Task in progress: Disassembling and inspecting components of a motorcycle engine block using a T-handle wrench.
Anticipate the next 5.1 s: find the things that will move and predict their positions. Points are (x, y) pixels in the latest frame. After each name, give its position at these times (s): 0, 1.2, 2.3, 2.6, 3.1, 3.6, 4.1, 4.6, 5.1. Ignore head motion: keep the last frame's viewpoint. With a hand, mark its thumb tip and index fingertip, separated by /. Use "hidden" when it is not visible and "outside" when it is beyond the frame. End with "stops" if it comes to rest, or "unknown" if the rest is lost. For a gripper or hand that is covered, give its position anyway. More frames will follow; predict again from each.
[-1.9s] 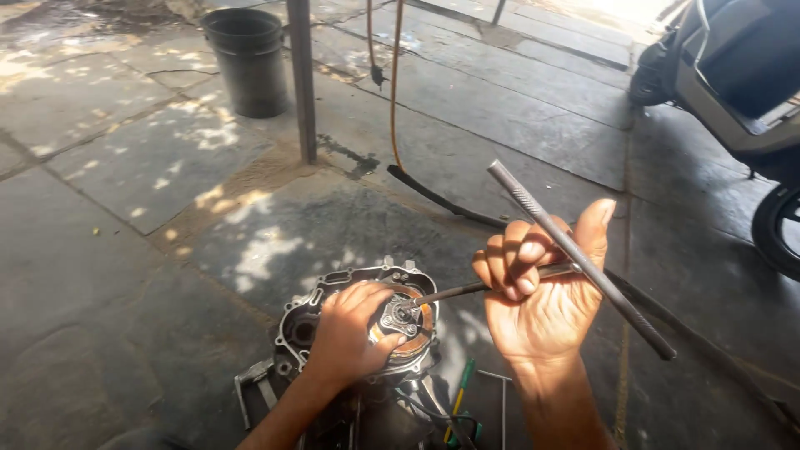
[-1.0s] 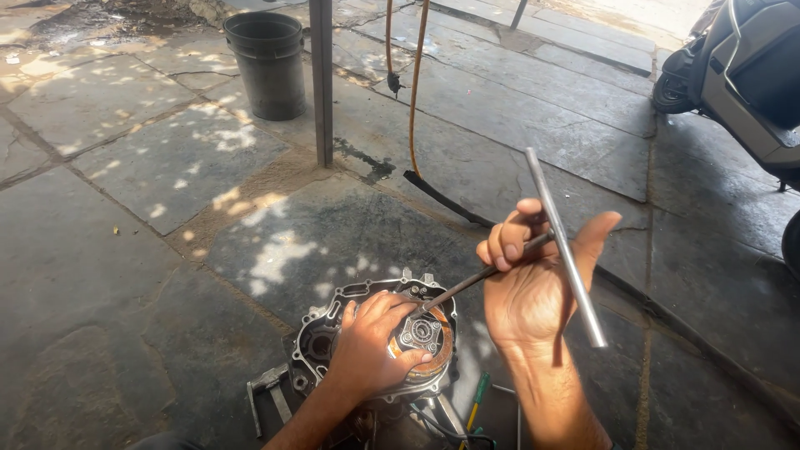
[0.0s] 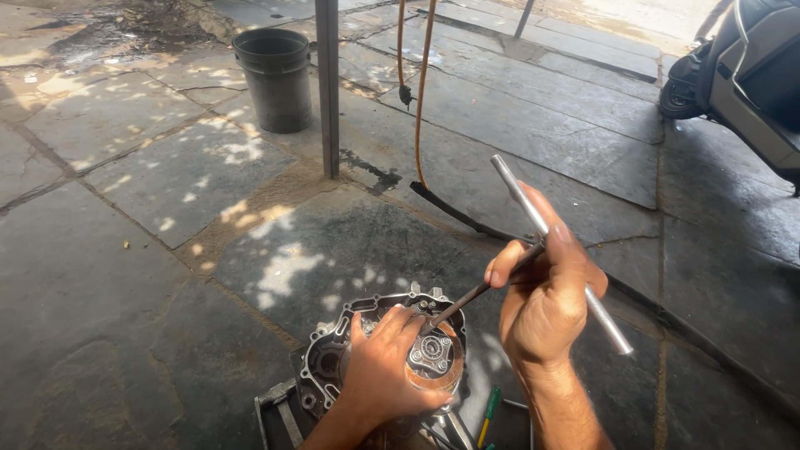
steel T-handle wrench: (528, 256) (510, 250) (496, 264) (496, 254) (506, 259) (496, 248) (633, 248) (549, 268) (551, 265)
right hand: (566, 230)/(520, 194) (568, 255)/(513, 232) (533, 252)/(505, 238) (548, 247)/(508, 234) (531, 218)/(490, 223) (521, 210)/(475, 225) (732, 210)/(609, 229) (625, 200)/(565, 235) (622, 201)/(563, 223)

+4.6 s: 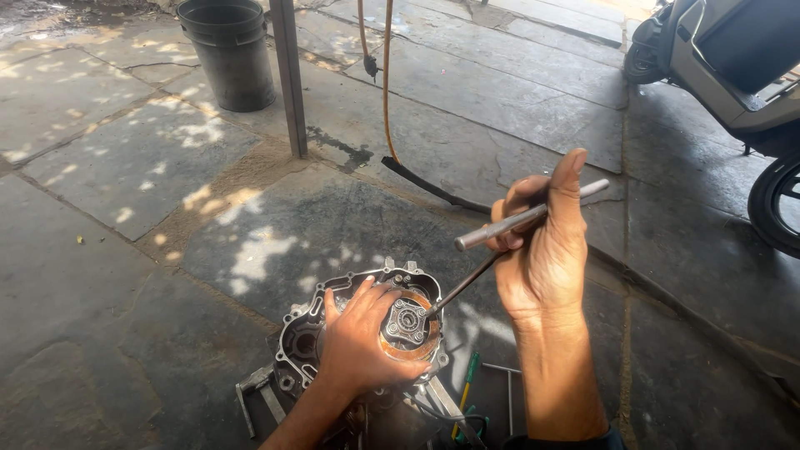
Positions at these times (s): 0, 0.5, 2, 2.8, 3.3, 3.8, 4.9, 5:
steel T-handle wrench: (514, 238) (516, 235) (513, 331) (472, 244) (479, 248) (483, 254) (498, 240) (489, 223)
right hand: (585, 165)/(528, 204) (583, 166)/(526, 192) (577, 272)/(538, 312) (453, 196)/(490, 173) (464, 186)/(493, 192) (469, 186)/(508, 227) (627, 169)/(556, 216) (611, 176)/(525, 193)

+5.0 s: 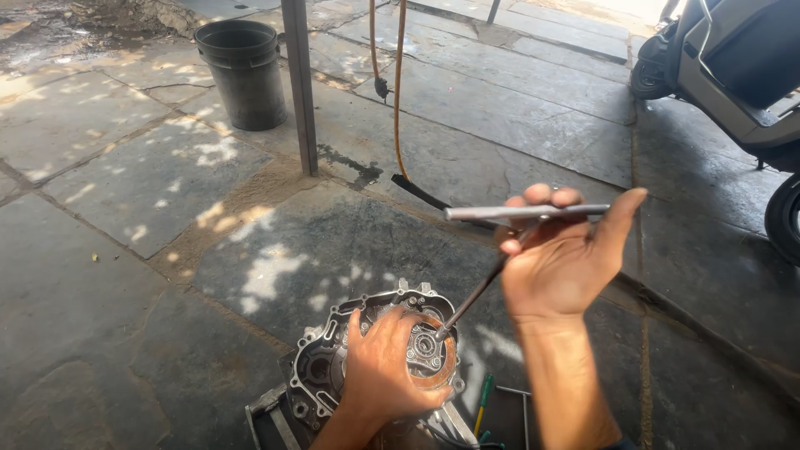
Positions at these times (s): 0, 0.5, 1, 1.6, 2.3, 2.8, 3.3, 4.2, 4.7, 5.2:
steel T-handle wrench: (516, 245) (505, 240) (487, 258) (518, 254) (518, 259) (512, 245) (528, 268) (526, 247) (522, 254) (503, 244)
right hand: (641, 199)/(554, 216) (545, 222)/(527, 212) (497, 280)/(503, 225) (552, 249)/(544, 215) (540, 239)/(547, 221) (582, 202)/(516, 201) (548, 191)/(530, 248) (554, 216)/(554, 212) (566, 177)/(527, 227) (571, 220)/(516, 221)

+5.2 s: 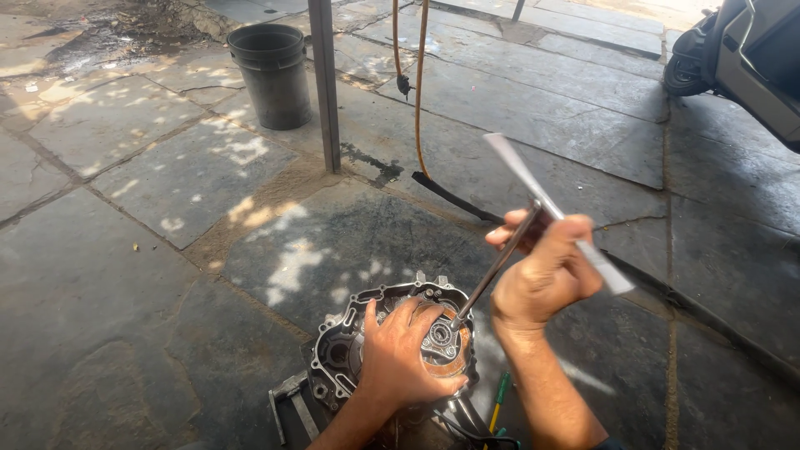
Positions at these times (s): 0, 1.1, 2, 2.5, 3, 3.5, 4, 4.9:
steel T-handle wrench: (519, 235) (521, 235) (513, 235) (544, 233) (540, 239) (538, 242) (541, 236) (552, 242)
right hand: (586, 210)/(533, 213) (561, 233)/(531, 208) (555, 203)/(514, 216) (577, 204)/(548, 214) (562, 182)/(532, 239) (560, 180)/(534, 232) (587, 201)/(537, 233) (616, 194)/(536, 223)

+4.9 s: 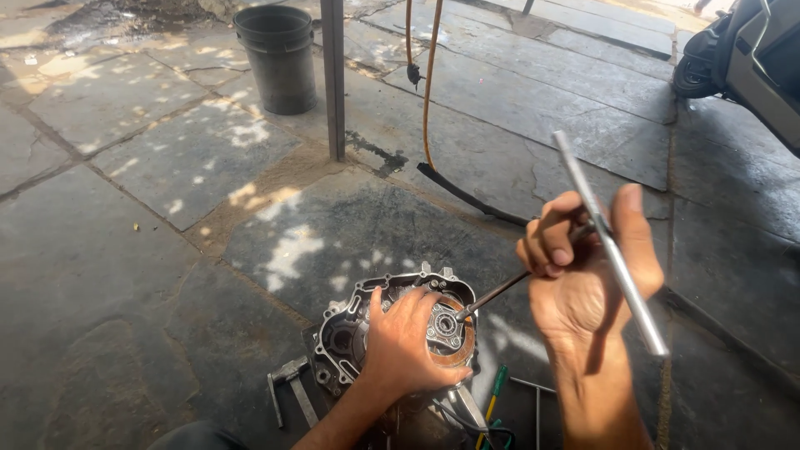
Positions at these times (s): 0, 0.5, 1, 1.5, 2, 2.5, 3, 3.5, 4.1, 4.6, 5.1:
steel T-handle wrench: (572, 240) (545, 265) (541, 245) (514, 259) (535, 262) (538, 271) (529, 255) (522, 256) (487, 239) (511, 266) (504, 248)
left hand: (464, 373)/(438, 297) (466, 370)/(435, 298) (463, 372)/(438, 299) (462, 374)/(431, 298) (445, 335)/(448, 316) (444, 339)/(440, 330) (443, 331)/(441, 322) (441, 330)/(439, 315) (440, 320)/(444, 302) (443, 332)/(447, 315) (443, 323)/(450, 307)
right hand: (644, 193)/(556, 219) (598, 212)/(553, 224) (588, 204)/(549, 211) (596, 191)/(520, 246) (568, 202)/(532, 265) (568, 201)/(527, 257) (568, 221)/(509, 249) (554, 194)/(501, 240) (548, 241)/(527, 206) (555, 199)/(517, 247) (575, 225)/(511, 224)

